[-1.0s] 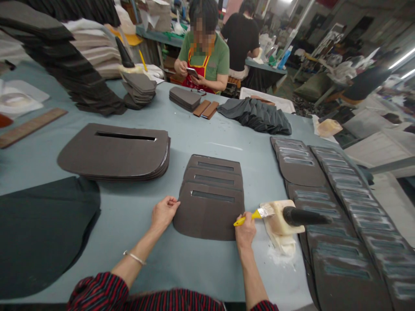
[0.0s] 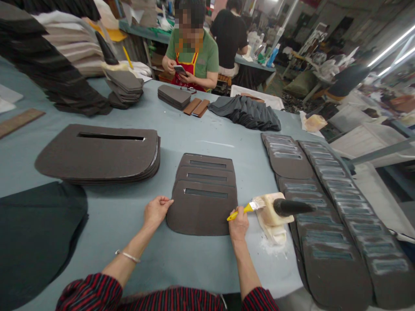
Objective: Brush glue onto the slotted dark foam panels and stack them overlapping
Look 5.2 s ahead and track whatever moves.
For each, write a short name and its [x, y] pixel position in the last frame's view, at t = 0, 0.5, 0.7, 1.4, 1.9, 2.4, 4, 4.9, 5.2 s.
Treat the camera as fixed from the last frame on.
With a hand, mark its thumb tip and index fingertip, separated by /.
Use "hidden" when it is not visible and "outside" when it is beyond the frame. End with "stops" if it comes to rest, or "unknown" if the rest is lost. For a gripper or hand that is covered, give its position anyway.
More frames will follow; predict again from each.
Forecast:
yellow-handled glue brush: [246, 209] [245, 210] [246, 210] [243, 206] [245, 206] [242, 203] [217, 207] [199, 218] [243, 220]
slotted dark foam panel: [202, 207] [199, 209] [200, 209] [199, 210] [201, 209] [203, 208] [205, 197] stops
dark green fabric piece: [32, 242] [32, 242] [32, 242] [32, 242] [32, 242] [32, 242] outside [139, 247] [195, 242]
left hand: [172, 200]/[168, 202] [173, 201]/[169, 202] [173, 201]/[169, 203] [172, 203]/[168, 206] [171, 204]/[169, 205] [171, 203]/[173, 197] [81, 243]/[83, 245] [126, 236]/[123, 236] [169, 235]/[166, 223]
right hand: [237, 210]/[236, 211] [237, 212]/[237, 211] [239, 214]/[236, 211] [238, 213]/[236, 209] [238, 212]/[236, 209] [236, 210]/[233, 203] [204, 214]/[202, 213] [193, 234]/[188, 228] [239, 228]/[234, 222]

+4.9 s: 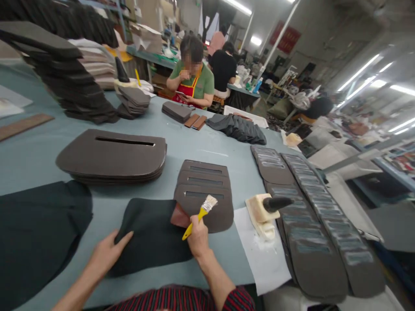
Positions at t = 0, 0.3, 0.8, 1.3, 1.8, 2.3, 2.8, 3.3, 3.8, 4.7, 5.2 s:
yellow-handled glue brush: [200, 215] [238, 217] [240, 214] [240, 188] [240, 186] [239, 186] [239, 187] [238, 178] [239, 173] [234, 198] [234, 197]
dark green fabric piece: [152, 234] [203, 230] [207, 229] [205, 219] [206, 203] [206, 203] [205, 202] [207, 191] [209, 188] [208, 198] [209, 198]
left hand: [132, 231]/[127, 234] [173, 230]/[169, 221] [174, 227]/[174, 217] [180, 187]/[173, 183] [182, 185]/[179, 182] [184, 183]/[177, 179] [183, 183]/[177, 179] [186, 173]/[180, 169] [188, 169]/[183, 165] [188, 202]/[188, 195] [190, 196]/[189, 188]
right hand: [195, 229]/[190, 223] [234, 224]/[230, 219] [235, 222]/[231, 215] [234, 194]/[232, 189] [232, 190]/[231, 187] [231, 190]/[232, 186] [231, 189]/[231, 186] [232, 181]/[231, 178] [232, 178]/[232, 174] [227, 202]/[226, 198] [228, 200]/[226, 199]

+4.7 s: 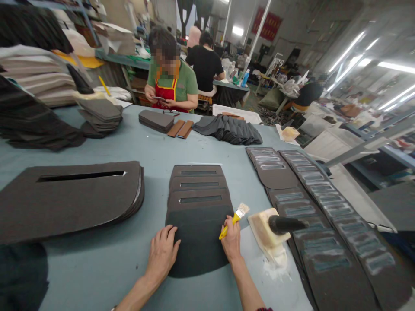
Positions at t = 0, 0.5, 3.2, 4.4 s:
yellow-handled glue brush: [234, 220] [234, 219] [317, 300] [308, 302]
dark green fabric piece: [199, 240] [200, 239] [197, 229] [197, 229]
left hand: [177, 239]/[177, 229] [178, 232]/[177, 220] unknown
right hand: [226, 227]/[224, 223] [226, 225]/[224, 223] [311, 292]/[308, 286] [308, 303]/[303, 293]

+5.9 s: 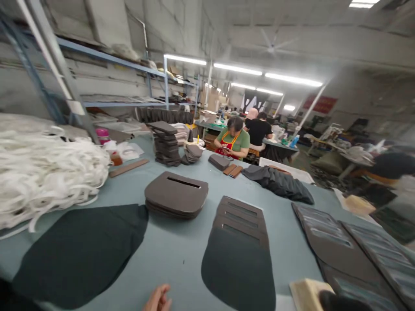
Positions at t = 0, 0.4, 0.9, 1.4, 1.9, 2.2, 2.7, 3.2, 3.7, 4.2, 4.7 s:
yellow-handled glue brush: hidden hidden [150, 172] [175, 167] [208, 198] [187, 197] [161, 201] [185, 189] [193, 181] [187, 177] [197, 192]

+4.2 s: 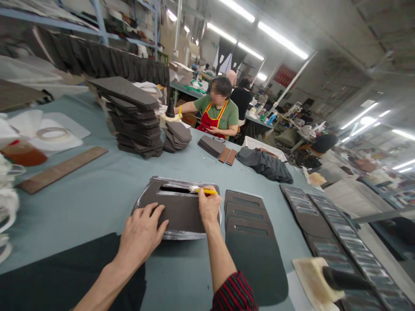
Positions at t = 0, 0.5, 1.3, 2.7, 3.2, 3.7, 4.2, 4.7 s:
yellow-handled glue brush: [203, 191] [232, 221] [238, 229] [232, 223] [227, 224] [281, 281] [304, 281] [296, 270]
slotted dark foam panel: [178, 207] [178, 207] [176, 209] [172, 207] [196, 212] [212, 270] [258, 283] [252, 270]
left hand: [165, 219]/[164, 206] [166, 221]/[164, 208] [203, 218]/[207, 211] [214, 211]/[210, 213] [196, 236]/[197, 220] [203, 298]/[201, 274] [253, 280]/[240, 273] [242, 262]/[230, 257]
right hand: [202, 189]/[199, 190] [231, 218]/[229, 216] [234, 230]/[228, 227] [224, 221]/[222, 219] [216, 225]/[217, 222] [267, 278]/[272, 277] [300, 283]/[295, 282] [291, 273]/[289, 272]

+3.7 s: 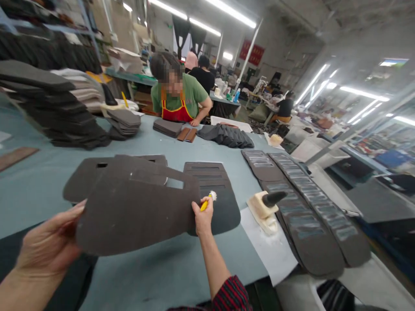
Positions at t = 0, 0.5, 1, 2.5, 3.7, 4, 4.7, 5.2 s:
yellow-handled glue brush: [207, 202] [244, 206] [243, 203] stops
slotted dark foam panel: [139, 205] [209, 218] [209, 213] stops
left hand: [89, 200]/[103, 196] [192, 212]/[187, 213] [192, 206]/[184, 207] [187, 209]/[181, 211] stops
right hand: [194, 202]/[201, 202] [240, 208]/[238, 209] [239, 206]/[237, 206] stops

